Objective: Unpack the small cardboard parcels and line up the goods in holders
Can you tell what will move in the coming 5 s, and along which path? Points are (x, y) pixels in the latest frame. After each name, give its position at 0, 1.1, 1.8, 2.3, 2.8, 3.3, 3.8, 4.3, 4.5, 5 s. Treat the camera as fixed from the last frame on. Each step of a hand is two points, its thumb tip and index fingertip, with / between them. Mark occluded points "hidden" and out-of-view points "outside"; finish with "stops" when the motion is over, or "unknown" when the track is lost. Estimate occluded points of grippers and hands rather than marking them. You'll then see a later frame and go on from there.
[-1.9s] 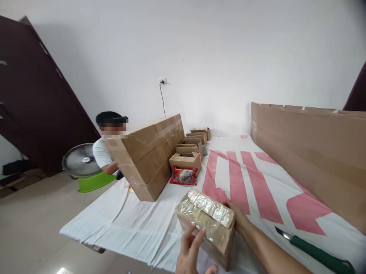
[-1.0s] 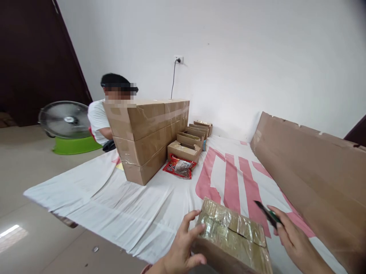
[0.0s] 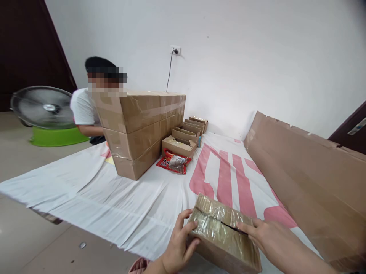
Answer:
small taped cardboard box: (223, 234) (223, 229) (230, 228) (217, 229) (217, 235) (227, 243) (230, 245) (225, 244) (226, 245) (222, 246)
green utility knife: (243, 231) (274, 247) (256, 268) stops
left hand: (193, 235)/(196, 224) (193, 234)/(198, 221) (199, 252)/(206, 236) (191, 245)/(183, 219) unknown
right hand: (258, 233)/(237, 224) (274, 248)/(265, 237) (266, 246)/(262, 222) (245, 256)/(254, 232) outside/(256, 271) (260, 244)/(256, 231) (254, 217)/(253, 213) (245, 261)/(238, 251) (233, 267)/(232, 234) outside

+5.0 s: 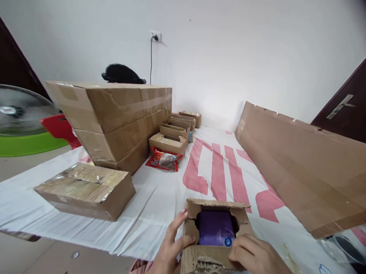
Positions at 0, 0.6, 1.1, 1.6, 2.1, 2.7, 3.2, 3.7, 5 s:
small taped cardboard box: (216, 237) (218, 239) (218, 240) (212, 221) (211, 219) (207, 219) (207, 218) (208, 218) (212, 219)
purple tissue pack: (216, 229) (216, 232) (213, 228) (256, 198) (256, 211) stops
left hand: (192, 259)/(194, 240) (188, 251)/(194, 247) (189, 248)/(192, 243) (187, 219)/(187, 208) (186, 214)/(185, 198) (193, 222)/(196, 220) (192, 223)/(195, 223) (191, 223)/(194, 222) (187, 231)/(189, 210)
right hand: (231, 264)/(233, 265) (229, 245)/(218, 218) (224, 221)/(223, 228) (269, 204)/(266, 206) (241, 216)/(238, 209) (206, 205)/(203, 210) (213, 191)/(209, 195) (228, 224)/(219, 224) unknown

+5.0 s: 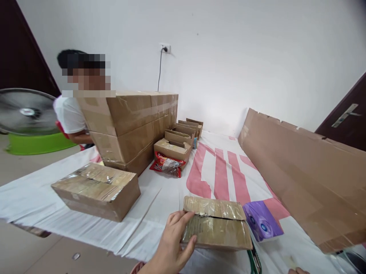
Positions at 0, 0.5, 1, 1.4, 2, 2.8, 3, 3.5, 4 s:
green utility knife: (254, 260) (254, 260) (254, 260) (253, 252) (245, 225) (246, 229) (242, 233) (243, 237) (239, 236)
left hand: (191, 234)/(194, 213) (191, 232)/(194, 213) (191, 235)/(196, 217) (195, 223)/(197, 208) (194, 227)/(198, 213) (194, 233)/(199, 217) stops

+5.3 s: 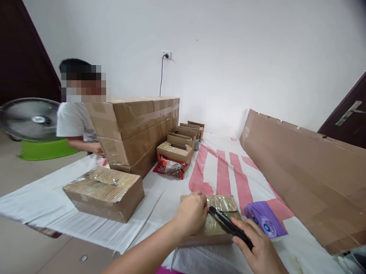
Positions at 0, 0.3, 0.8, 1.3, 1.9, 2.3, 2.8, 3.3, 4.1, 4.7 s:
green utility knife: (230, 225) (237, 213) (226, 206) (226, 205) (224, 211) (224, 212) (220, 208) stops
left hand: (205, 207)/(206, 209) (203, 204)/(205, 208) (201, 201)/(203, 201) (197, 200)/(201, 200) (198, 200)/(201, 200) (199, 198)/(201, 196) (198, 199)/(199, 197) (197, 198)/(197, 195) (198, 190)/(206, 189) (210, 187)/(209, 185)
right hand: (238, 236)/(231, 219) (240, 221)/(238, 211) (233, 213)/(229, 205) (233, 212)/(227, 202) (236, 216)/(222, 208) (236, 218)/(224, 208) (231, 215)/(219, 206) stops

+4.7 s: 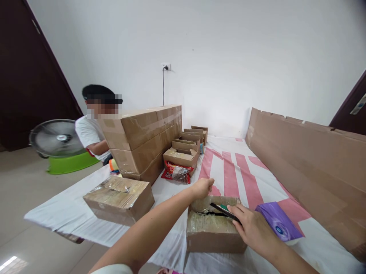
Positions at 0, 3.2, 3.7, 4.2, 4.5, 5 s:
small taped cardboard box: (216, 226) (220, 222) (225, 226) (223, 230) (222, 231) (226, 236)
green utility knife: (227, 212) (272, 250) stops
left hand: (216, 190)/(215, 188) (199, 224)/(197, 213) (197, 224)/(198, 223) (194, 228)/(195, 217) (200, 237)/(205, 239) (205, 259)/(206, 262)

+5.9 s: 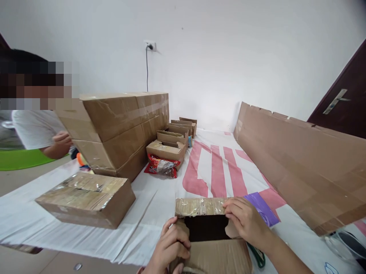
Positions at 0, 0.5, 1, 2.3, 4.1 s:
small taped cardboard box: (209, 234) (211, 237) (190, 231) (187, 231) (196, 224)
left hand: (182, 264)/(188, 261) (182, 258)/(187, 261) (201, 251)/(213, 239) (203, 228)/(200, 224) (210, 245)/(214, 215)
right hand: (231, 212)/(226, 219) (227, 214)/(226, 220) (214, 225)/(210, 228) (213, 210)/(212, 214) outside

